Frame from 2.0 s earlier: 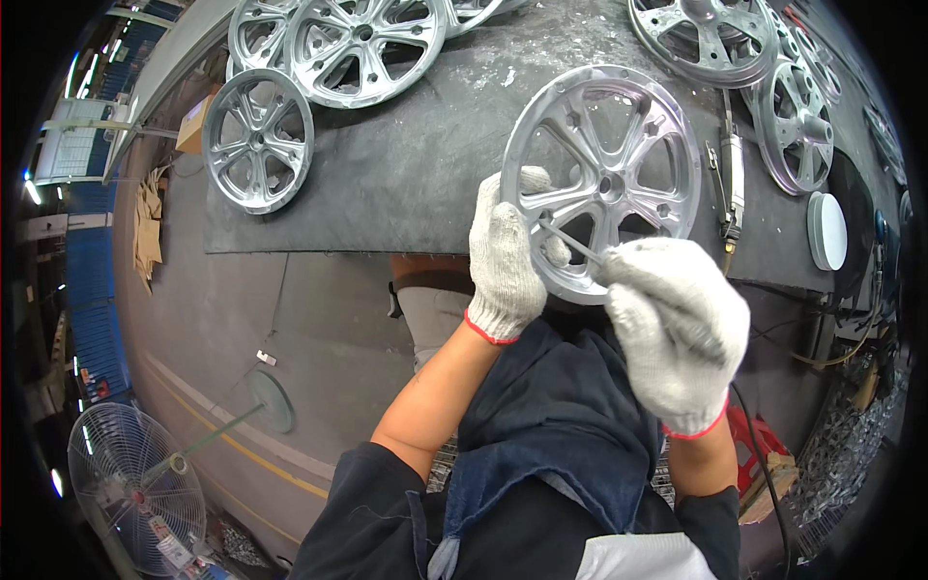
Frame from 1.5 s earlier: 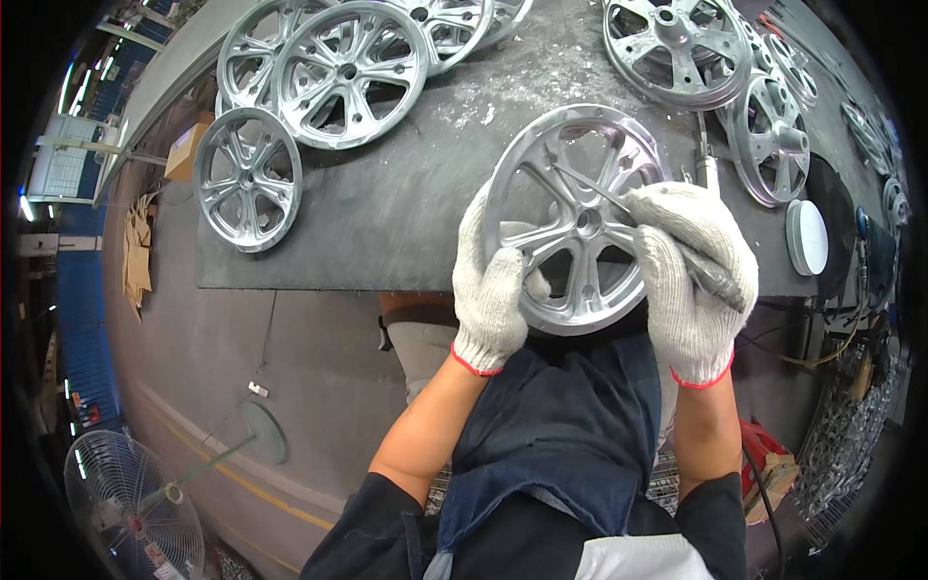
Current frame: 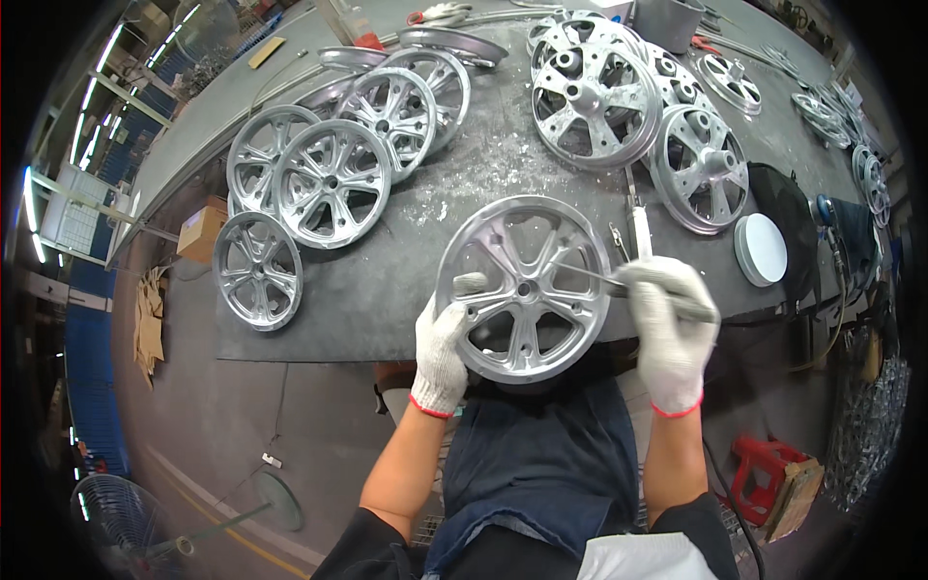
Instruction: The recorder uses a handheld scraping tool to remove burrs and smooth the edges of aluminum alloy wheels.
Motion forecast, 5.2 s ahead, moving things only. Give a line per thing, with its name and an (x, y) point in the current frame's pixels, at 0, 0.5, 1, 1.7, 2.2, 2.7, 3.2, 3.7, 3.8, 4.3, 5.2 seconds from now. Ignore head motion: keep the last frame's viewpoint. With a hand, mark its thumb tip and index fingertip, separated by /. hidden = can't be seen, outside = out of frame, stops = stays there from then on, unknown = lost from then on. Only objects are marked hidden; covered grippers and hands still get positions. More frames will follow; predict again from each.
metal hand scraper: (632, 290) (696, 269) (694, 278) (700, 275) (694, 272) (701, 263) (702, 287) (647, 297) (634, 300) (591, 349) (594, 351)
five-spoke aluminum wheel: (523, 290) outside (675, 57) (650, 33) (650, 33) (650, 33) hidden hidden hidden hidden hidden
five-spoke aluminum wheel: (452, 43) (452, 43) (452, 43) (467, 55) outside (505, 280) (500, 255) (509, 281) (510, 267) stops
left hand: (464, 303)/(473, 278) (639, 19)/(605, 0) (660, 56)/(658, 54) (455, 65)/(456, 58) (411, 12)/(395, 6) (441, 274)/(442, 278) (472, 308)/(453, 277) (453, 293)/(457, 269) (454, 276)/(449, 244) (447, 299)/(453, 276) (442, 303)/(444, 283)
right hand: (636, 287)/(629, 275) (730, 268)/(716, 261) (716, 286)/(705, 278) (725, 279)/(712, 268) (725, 280)/(712, 271) (737, 278)/(719, 262) (730, 305)/(720, 273) (663, 306)/(659, 283) (652, 317)/(651, 294) (591, 366)/(588, 345) (593, 372)/(591, 349)

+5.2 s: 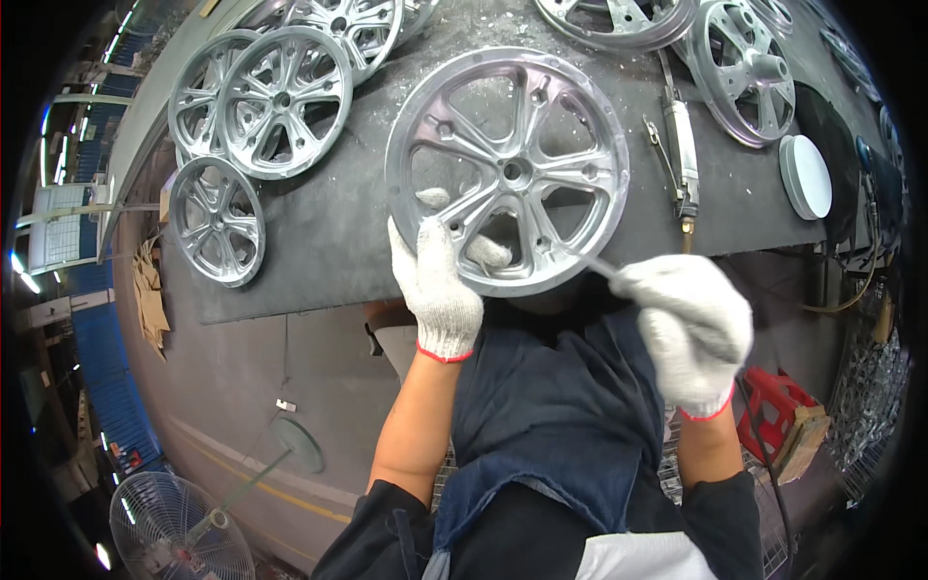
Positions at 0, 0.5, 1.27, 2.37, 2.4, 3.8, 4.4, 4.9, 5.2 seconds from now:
metal hand scraper: (638, 287) (650, 234) (664, 217) (705, 201) (705, 208) (660, 200) (665, 193) (658, 203) (673, 178)
left hand: (430, 223)/(430, 195) (421, 223)/(430, 194) (424, 223)/(433, 196) (429, 201)/(423, 170) (453, 209)/(430, 173) (466, 220)/(444, 187) (465, 222)/(442, 188) stops
right hand: (635, 314)/(636, 286) (639, 250)/(644, 229) (652, 242)/(650, 218) (715, 233)/(706, 205) (727, 242)/(720, 211) (664, 236)/(658, 208) (666, 232)/(654, 208) (648, 231)/(648, 202) (664, 189)/(658, 159)

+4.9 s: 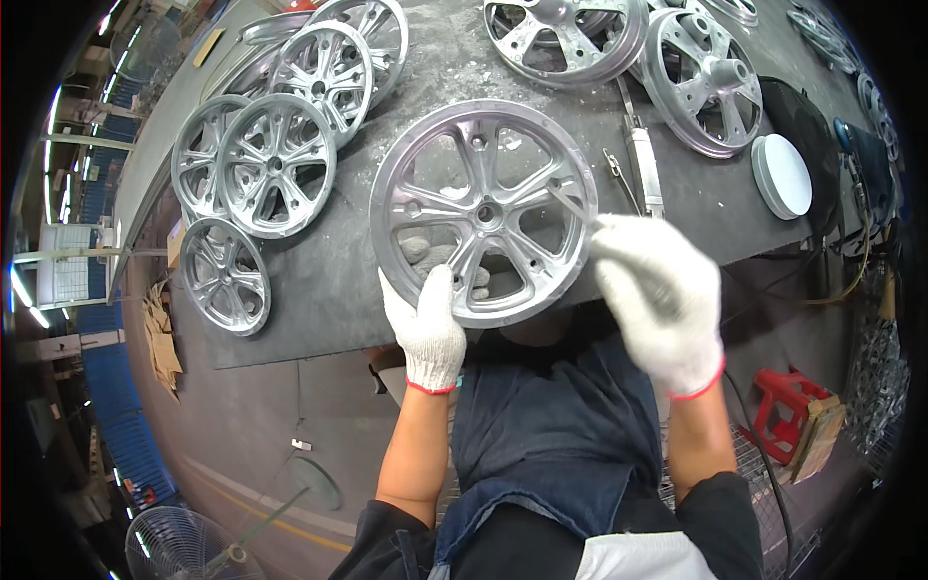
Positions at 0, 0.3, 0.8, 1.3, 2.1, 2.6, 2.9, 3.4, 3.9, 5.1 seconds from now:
metal hand scraper: (612, 239) (623, 214) (623, 231) (596, 228) (600, 215) (627, 204) (608, 193) (600, 184) (606, 188) (485, 298)
five-spoke aluminum wheel: (486, 213) (487, 212) (476, 228) (472, 231) (480, 226) (483, 217) (485, 220) (487, 222) (492, 229) (494, 226)
left hand: (440, 271)/(419, 242) (441, 267)/(417, 237) (422, 281)/(403, 244) (415, 284)/(403, 257) (411, 273)/(408, 243) (442, 278)/(413, 236) (441, 275)/(410, 222) (432, 273)/(411, 223) (429, 277)/(419, 230) (389, 281)/(408, 224)
right hand: (606, 267)/(600, 241) (616, 226)/(607, 198) (625, 252)/(618, 224) (592, 250)/(583, 228) (601, 225)/(585, 205) (660, 241)/(635, 204) (617, 216)/(602, 191) (605, 212)/(586, 190) (615, 201)/(595, 183) (509, 331)/(478, 315)

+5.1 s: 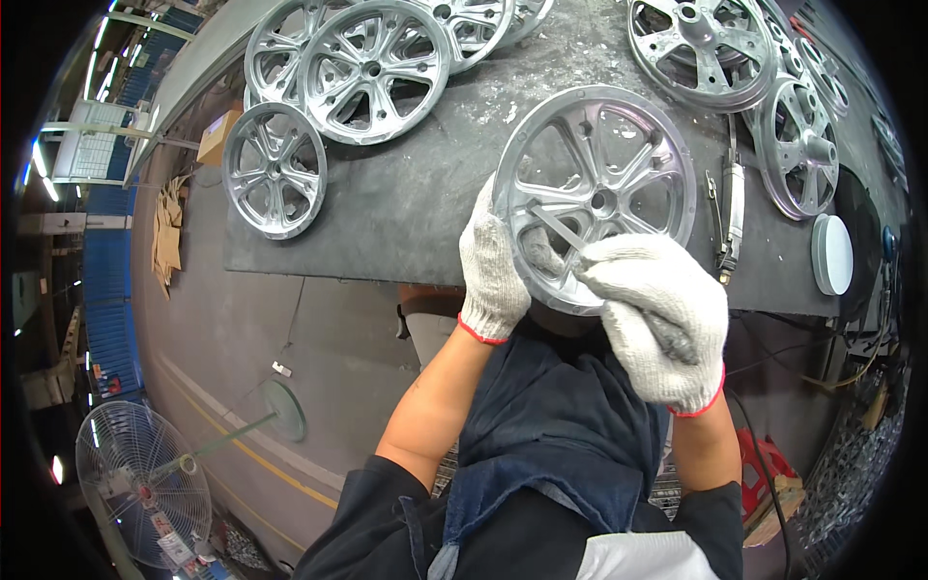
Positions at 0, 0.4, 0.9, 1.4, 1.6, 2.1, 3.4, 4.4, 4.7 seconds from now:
metal hand scraper: (602, 262) (604, 262) (802, 260) (783, 262) (776, 262) (776, 259) (797, 278) (704, 213) (704, 202)
five-spoke aluminum wheel: (597, 200) (604, 196) (637, 52) outside outside outside outside hidden hidden
five-spoke aluminum wheel: outside outside outside outside outside outside (600, 158) (581, 192) (583, 188)
left hand: (487, 217)/(505, 169) (488, 206)/(515, 164) (628, 58)/(596, 14) outside outside outside (483, 172)/(460, 121) (525, 237)/(514, 197) (523, 231)/(513, 194)
right hand: (609, 303)/(596, 276) (615, 298)/(603, 271) (825, 293)/(819, 267) (801, 291)/(790, 278) (797, 292)/(785, 277) (806, 284)/(795, 273) (809, 276)/(803, 262) (694, 226)/(700, 200) (695, 218)/(695, 194)

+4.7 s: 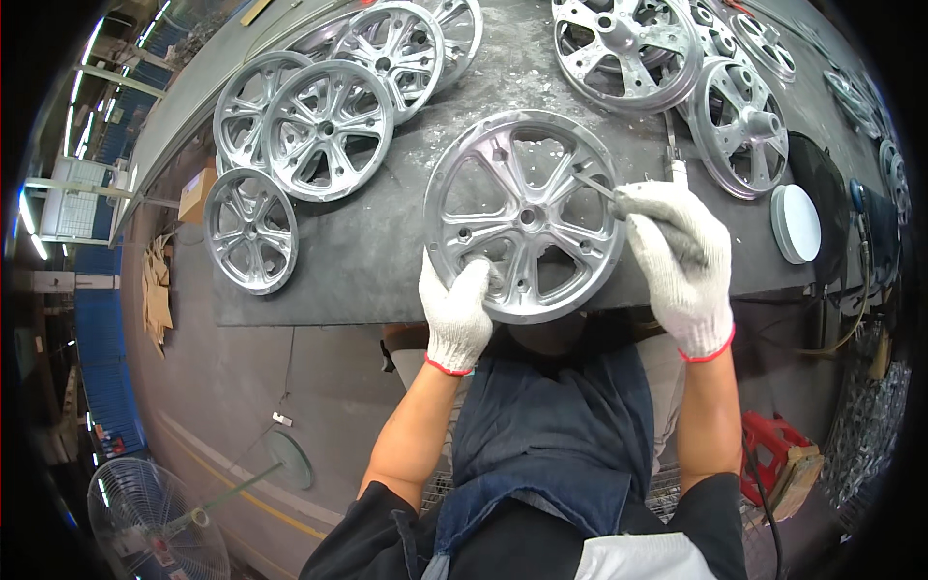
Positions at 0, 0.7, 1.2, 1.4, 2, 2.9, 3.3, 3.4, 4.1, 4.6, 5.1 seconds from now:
metal hand scraper: (635, 209) (652, 298) (643, 281) (651, 283) (581, 331) (530, 282) (517, 283) (521, 291) (533, 280) (533, 276) (538, 272)
left hand: (477, 264)/(464, 231) (473, 265)/(462, 234) (472, 259)/(469, 236) (472, 256)/(463, 234) (478, 255)/(469, 228) (488, 269)/(468, 223) (490, 272)/(462, 217) stops
right hand: (629, 226)/(625, 203) (656, 315)/(649, 294) (636, 290)/(633, 270) (648, 286)/(640, 267) (577, 359)/(571, 335) (534, 305)/(519, 282) (525, 323)/(511, 299) (528, 325)/(512, 298) (529, 306)/(516, 281) (529, 277)/(525, 252) (527, 277)/(517, 251)

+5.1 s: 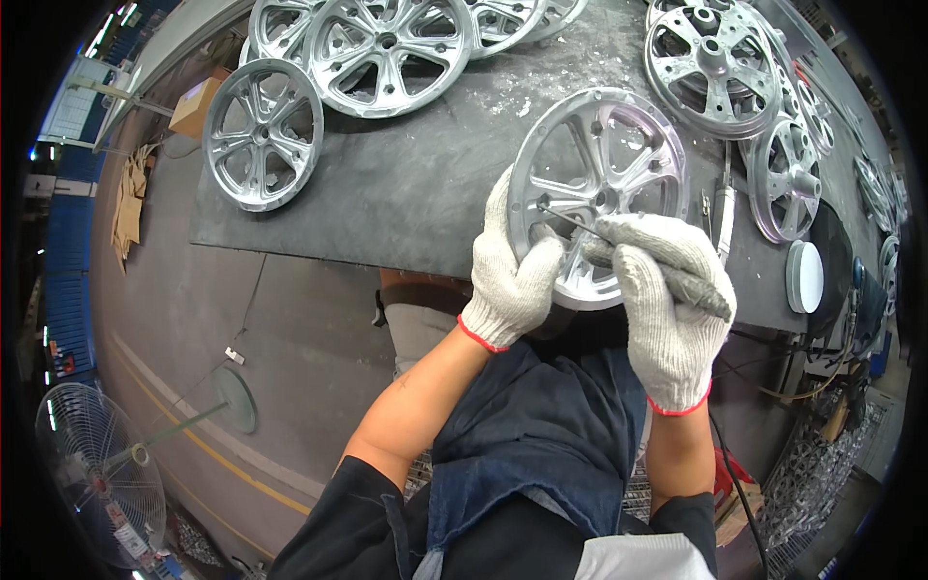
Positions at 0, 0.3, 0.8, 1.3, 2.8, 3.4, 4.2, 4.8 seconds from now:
metal hand scraper: (632, 252) (632, 245) (692, 227) (676, 179) (647, 205) (706, 224) (713, 217) (715, 198)
five-spoke aluminum wheel: (600, 199) (601, 198) (598, 203) (596, 200) (586, 197) (590, 199) (581, 198) (568, 189)
left hand: (544, 240)/(520, 171) (545, 240)/(523, 169) (542, 247)/(521, 179) (539, 244)/(526, 181) (533, 243)/(519, 187) (533, 241)/(513, 181) (520, 243)/(497, 191) (506, 228)/(498, 178)
right hand: (618, 254)/(617, 224) (616, 249)/(616, 219) (685, 238)/(684, 211) (666, 192)/(662, 167) (648, 206)/(656, 177) (699, 226)/(698, 203) (700, 231)/(705, 208) (701, 200)/(700, 189)

